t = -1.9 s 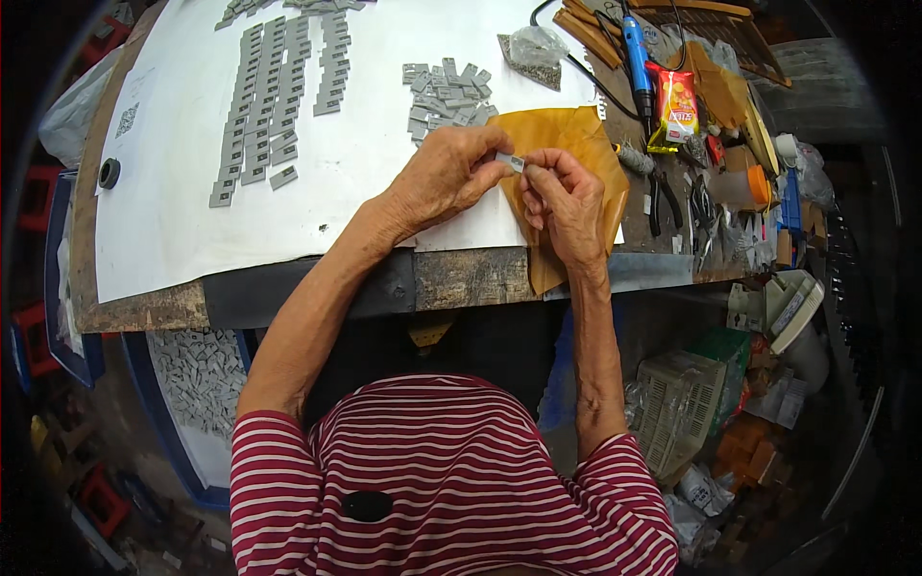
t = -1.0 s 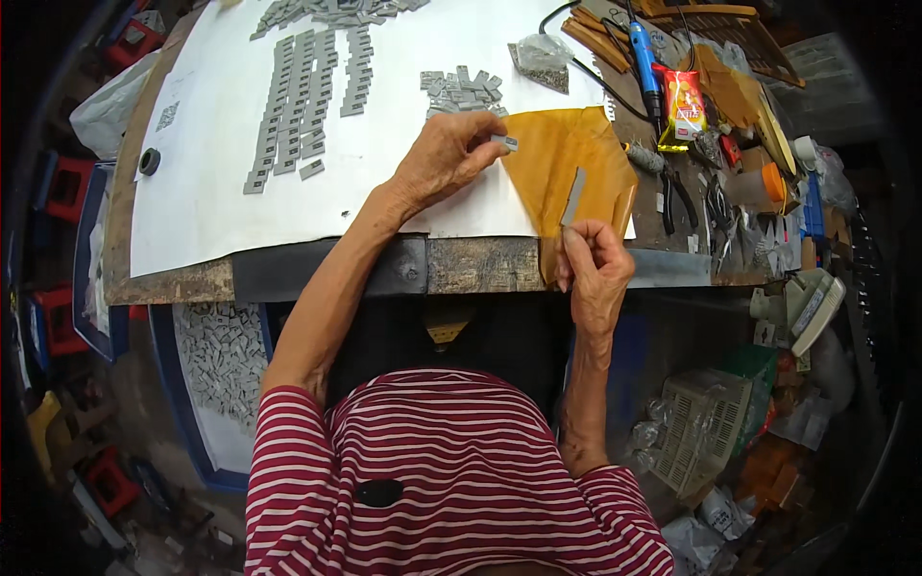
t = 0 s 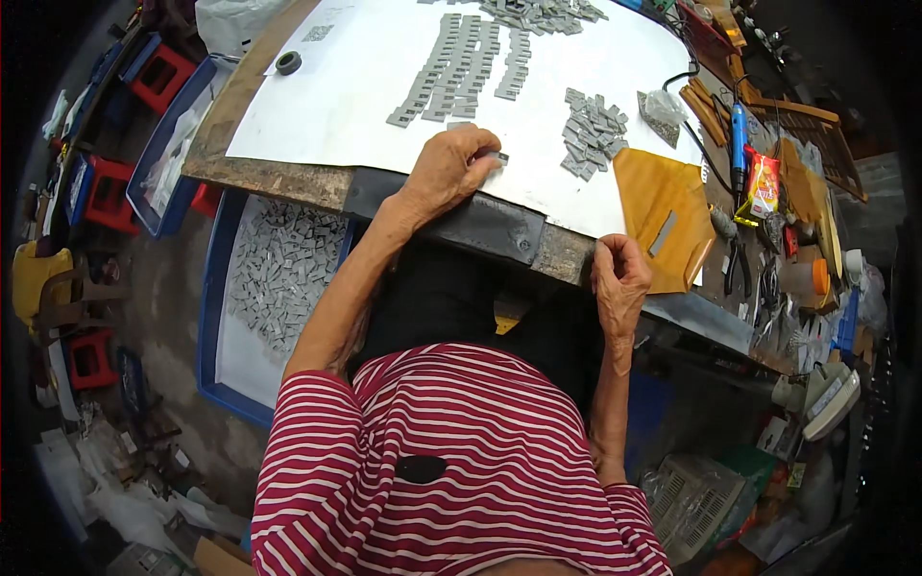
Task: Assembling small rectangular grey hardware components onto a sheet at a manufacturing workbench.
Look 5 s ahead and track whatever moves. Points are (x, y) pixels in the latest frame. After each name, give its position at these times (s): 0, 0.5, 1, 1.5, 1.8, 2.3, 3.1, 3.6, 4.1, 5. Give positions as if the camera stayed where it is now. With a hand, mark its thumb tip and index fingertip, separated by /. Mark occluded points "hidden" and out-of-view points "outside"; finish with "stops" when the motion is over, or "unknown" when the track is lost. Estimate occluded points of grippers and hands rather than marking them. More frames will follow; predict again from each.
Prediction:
small grey rectangular component: (497, 157) (508, 139) (506, 117) (502, 111) (500, 109) stops
small grey rectangular component: (572, 166) (572, 166) (572, 166) (572, 166) (572, 166) (572, 166) (574, 165) (576, 165) (579, 168) (555, 151)
left hand: (495, 163)/(496, 149) (504, 145)/(503, 135) (502, 123)/(502, 112) (491, 117)/(491, 104) (491, 112)/(491, 104) (494, 103)/(498, 97) (567, 173)/(572, 165) (563, 179)/(564, 169) (552, 172)/(567, 164) (548, 155)/(551, 148)
right hand: (601, 243)/(601, 247) (597, 247)/(597, 249) (594, 249)/(595, 251) (593, 252)/(595, 253) (593, 253)/(596, 255) (592, 253)/(596, 253) (592, 252)/(594, 250) (604, 260)/(606, 258) (695, 244)/(693, 244) (675, 218)/(677, 213)

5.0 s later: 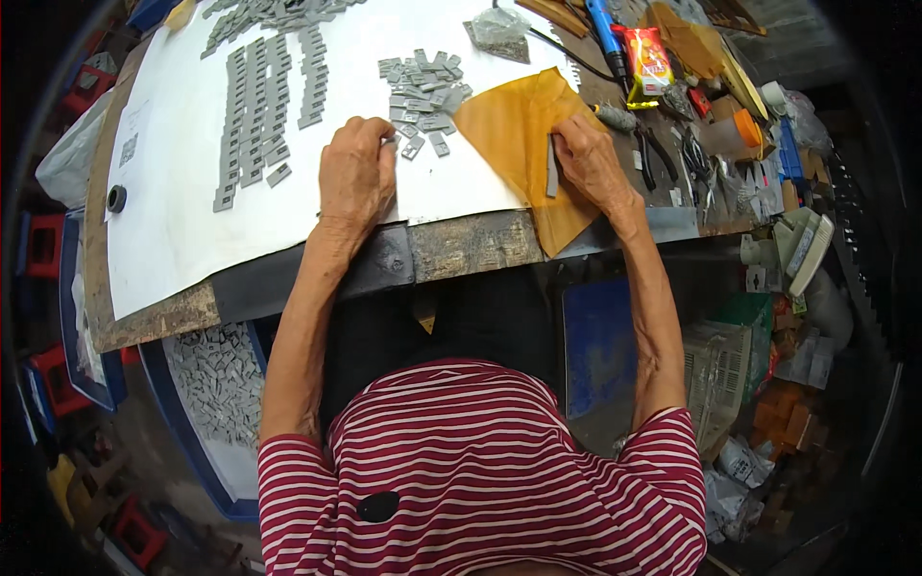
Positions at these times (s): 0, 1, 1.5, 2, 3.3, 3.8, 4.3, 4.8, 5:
small grey rectangular component: (389, 141) hidden hidden (393, 147) (440, 148) (450, 163) (456, 180) (457, 189) (457, 190)
left hand: (387, 145)/(388, 137) (397, 142)/(400, 125) (396, 143)/(399, 133) (392, 151)/(391, 137) (429, 149)/(431, 144) (446, 166)/(444, 163) (445, 173)/(450, 171) stops
right hand: (562, 138)/(562, 132) (566, 133)/(568, 131) (527, 178)/(525, 184) (473, 185)/(471, 186) (465, 172)/(458, 167) (477, 175)/(472, 165) (477, 179)/(475, 171) (470, 189)/(472, 183) (470, 187)/(472, 184)

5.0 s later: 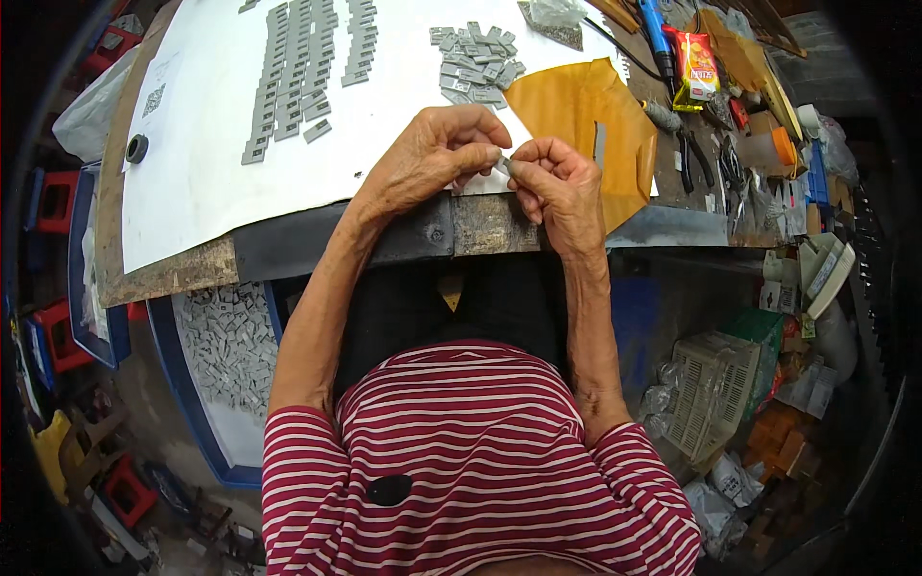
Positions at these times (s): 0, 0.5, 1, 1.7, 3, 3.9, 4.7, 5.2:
small grey rectangular component: (503, 166) (504, 159) (506, 153) (507, 154) (510, 151) (508, 149) (507, 154) (509, 144)
right hand: (516, 164)/(517, 162) (516, 156)/(507, 151) (523, 151)/(516, 148) (523, 150)/(515, 147) (533, 145)/(515, 144) (526, 148)/(512, 143) (523, 149)/(513, 148) (518, 155)/(516, 140)

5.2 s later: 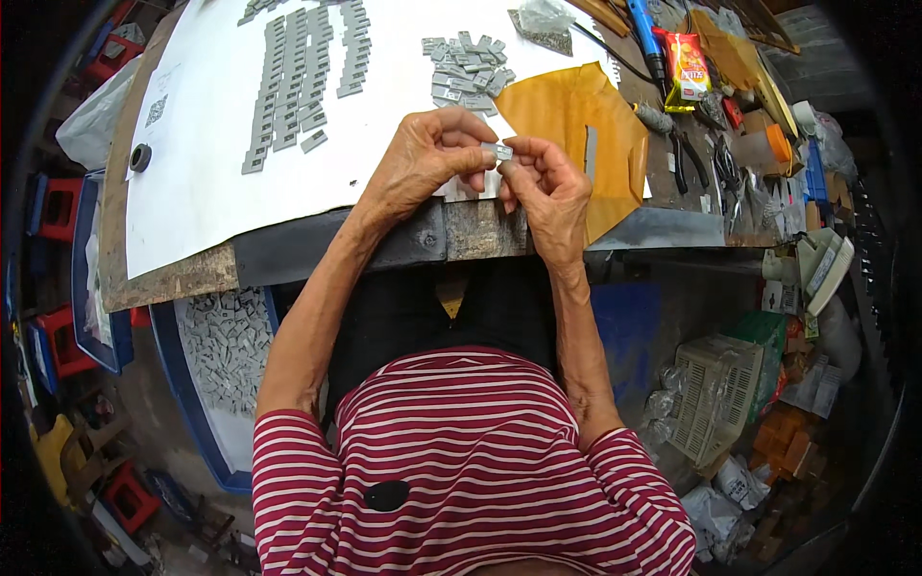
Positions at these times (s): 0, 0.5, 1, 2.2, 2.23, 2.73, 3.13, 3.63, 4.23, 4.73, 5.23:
small grey rectangular component: (498, 151) (496, 151) (453, 123) (348, 103) stops
small grey rectangular component: hidden hidden hidden (453, 125) (453, 125) (453, 125) (454, 126) (464, 118) (473, 119) (476, 121) (479, 130)
left hand: (491, 156)/(495, 146) (490, 161)/(492, 146) (451, 132)/(447, 121) (352, 107)/(342, 98) (356, 107)/(348, 98) (456, 130)/(442, 124) (451, 135)/(448, 122) (467, 125)/(466, 117) (472, 128)/(473, 114) (473, 127)/(471, 129) (476, 131)/(480, 123)
right hand: (508, 161)/(507, 147) (508, 160)/(506, 148) (500, 159)/(497, 145) (495, 163)/(492, 151) (494, 163)/(491, 151) (496, 164)/(493, 153) (492, 171)/(494, 160) (603, 139)/(602, 133) (599, 131)/(600, 127) (600, 131)/(601, 126) (606, 125)/(610, 124)

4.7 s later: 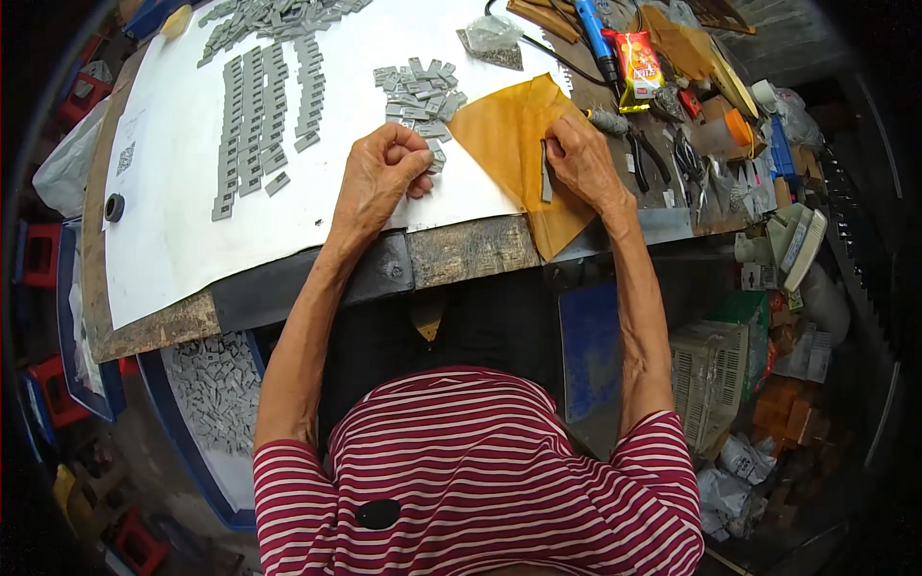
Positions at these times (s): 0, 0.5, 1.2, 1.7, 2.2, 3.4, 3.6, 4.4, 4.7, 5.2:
small grey rectangular component: (431, 148) (434, 157) (440, 159) (441, 160) (443, 159) (457, 168) stops
left hand: (428, 154)/(427, 156) (431, 157)/(435, 149) (436, 160)/(441, 151) (437, 161)/(442, 149) (438, 162)/(443, 150) (449, 168)/(455, 154) stops
right hand: (556, 141)/(556, 136) (561, 135)/(565, 133) (550, 136)/(548, 143) (518, 157)/(521, 153) (517, 166)/(518, 168) (480, 173)/(478, 183) (478, 176)/(476, 186) (477, 175)/(477, 186) (476, 175)/(477, 186) (472, 167)/(475, 178)

